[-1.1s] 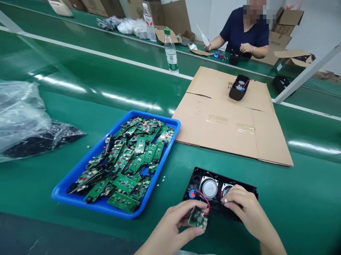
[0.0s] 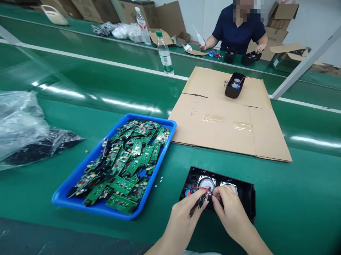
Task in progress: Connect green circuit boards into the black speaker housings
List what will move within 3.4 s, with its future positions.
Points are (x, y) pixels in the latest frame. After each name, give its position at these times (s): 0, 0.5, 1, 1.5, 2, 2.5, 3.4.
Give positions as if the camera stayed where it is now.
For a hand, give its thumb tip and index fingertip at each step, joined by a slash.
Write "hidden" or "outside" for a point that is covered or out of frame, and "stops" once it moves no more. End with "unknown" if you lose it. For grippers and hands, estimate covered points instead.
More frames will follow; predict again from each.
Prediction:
green circuit board: (200, 201) (199, 202) (199, 203) (195, 198) (196, 195) (200, 195) (200, 198)
left hand: (205, 200)/(210, 193) (205, 199)/(210, 198) (205, 200)/(213, 200) (198, 200)/(202, 193) (202, 196)/(203, 188) (202, 197)/(207, 191) (203, 199)/(210, 196)
right hand: (215, 195)/(214, 203) (213, 195)/(212, 203) (214, 194)/(211, 202) (223, 187)/(215, 180) (217, 200)/(212, 205) (212, 197)/(208, 201) (208, 197)/(207, 192)

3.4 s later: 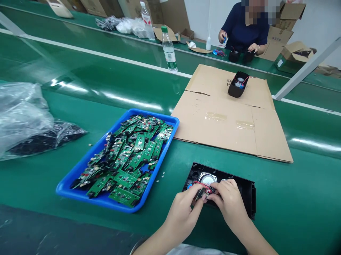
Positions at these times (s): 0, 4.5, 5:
black speaker housing: (238, 84) (233, 197) (233, 193)
left hand: (205, 195)/(212, 193) (136, 163)/(137, 159) (148, 154)/(146, 155)
right hand: (209, 193)/(209, 189) (218, 211)/(212, 212) (225, 193)/(221, 193)

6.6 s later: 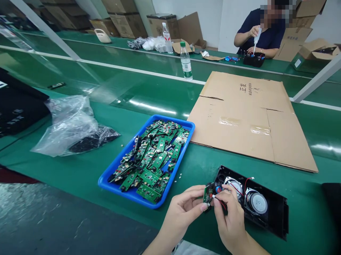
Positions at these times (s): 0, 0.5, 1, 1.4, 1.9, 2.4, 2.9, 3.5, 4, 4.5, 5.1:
green circuit board: (208, 196) (208, 198) (209, 200) (209, 201) (204, 204) (226, 200) (229, 201) (226, 201) (228, 202) (227, 197) (228, 195)
left hand: (208, 205)/(205, 193) (209, 210)/(206, 192) (210, 215)/(208, 194) (211, 217)/(208, 197) (209, 209)/(210, 197) (230, 207)/(231, 198) (231, 206)/(237, 197) (228, 205)/(234, 196) (227, 205)/(236, 199) (230, 202)/(230, 195) (232, 199)/(230, 192)
right hand: (218, 200)/(213, 203) (216, 204)/(211, 208) (217, 205)/(212, 209) (217, 204)/(212, 211) (232, 186)/(230, 185) (245, 201)/(243, 208) (241, 199)/(237, 203) (239, 196)/(237, 202) (239, 195)/(237, 201) (256, 183)/(249, 176) (247, 207)/(246, 214)

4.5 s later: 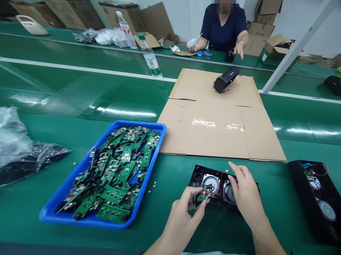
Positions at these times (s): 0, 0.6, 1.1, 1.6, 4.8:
left hand: (204, 200)/(205, 193) (206, 196)/(205, 190) (210, 196)/(211, 190) (208, 197)/(212, 190) unknown
right hand: (229, 175)/(224, 169) (220, 201)/(221, 208) (221, 195)/(217, 201) (218, 197)/(214, 203) (272, 133)/(273, 127)

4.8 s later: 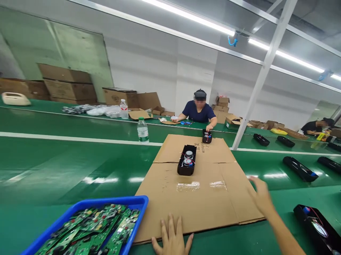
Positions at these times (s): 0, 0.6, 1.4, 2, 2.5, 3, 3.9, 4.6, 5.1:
black speaker housing: (187, 160) (190, 167) (195, 192) (202, 204) outside outside stops
right hand: (247, 186)/(247, 179) (181, 181)/(182, 174) (188, 208)/(185, 207) (203, 216)/(203, 219) outside outside outside outside outside

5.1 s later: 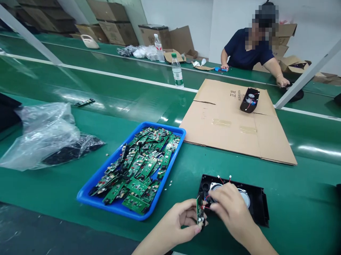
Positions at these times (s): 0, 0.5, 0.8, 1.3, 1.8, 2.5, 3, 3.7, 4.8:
green circuit board: (200, 211) (208, 208) (217, 208) (220, 207) (219, 206) (220, 208) (212, 206) (219, 201) (220, 201)
left hand: (204, 229)/(207, 213) (216, 219)/(215, 205) (220, 213)/(224, 201) (221, 211)/(227, 200) (219, 211)/(228, 202) (223, 207)/(232, 205) (216, 208)/(218, 202) (218, 202)/(224, 200) (217, 202)/(226, 202)
right hand: (215, 198)/(212, 194) (232, 191)/(226, 193) (233, 210)/(225, 213) (235, 209)/(227, 215) (234, 209)/(226, 215) (229, 206)/(223, 202) (223, 180)/(217, 180) (229, 200)/(229, 212) (229, 201)/(227, 212)

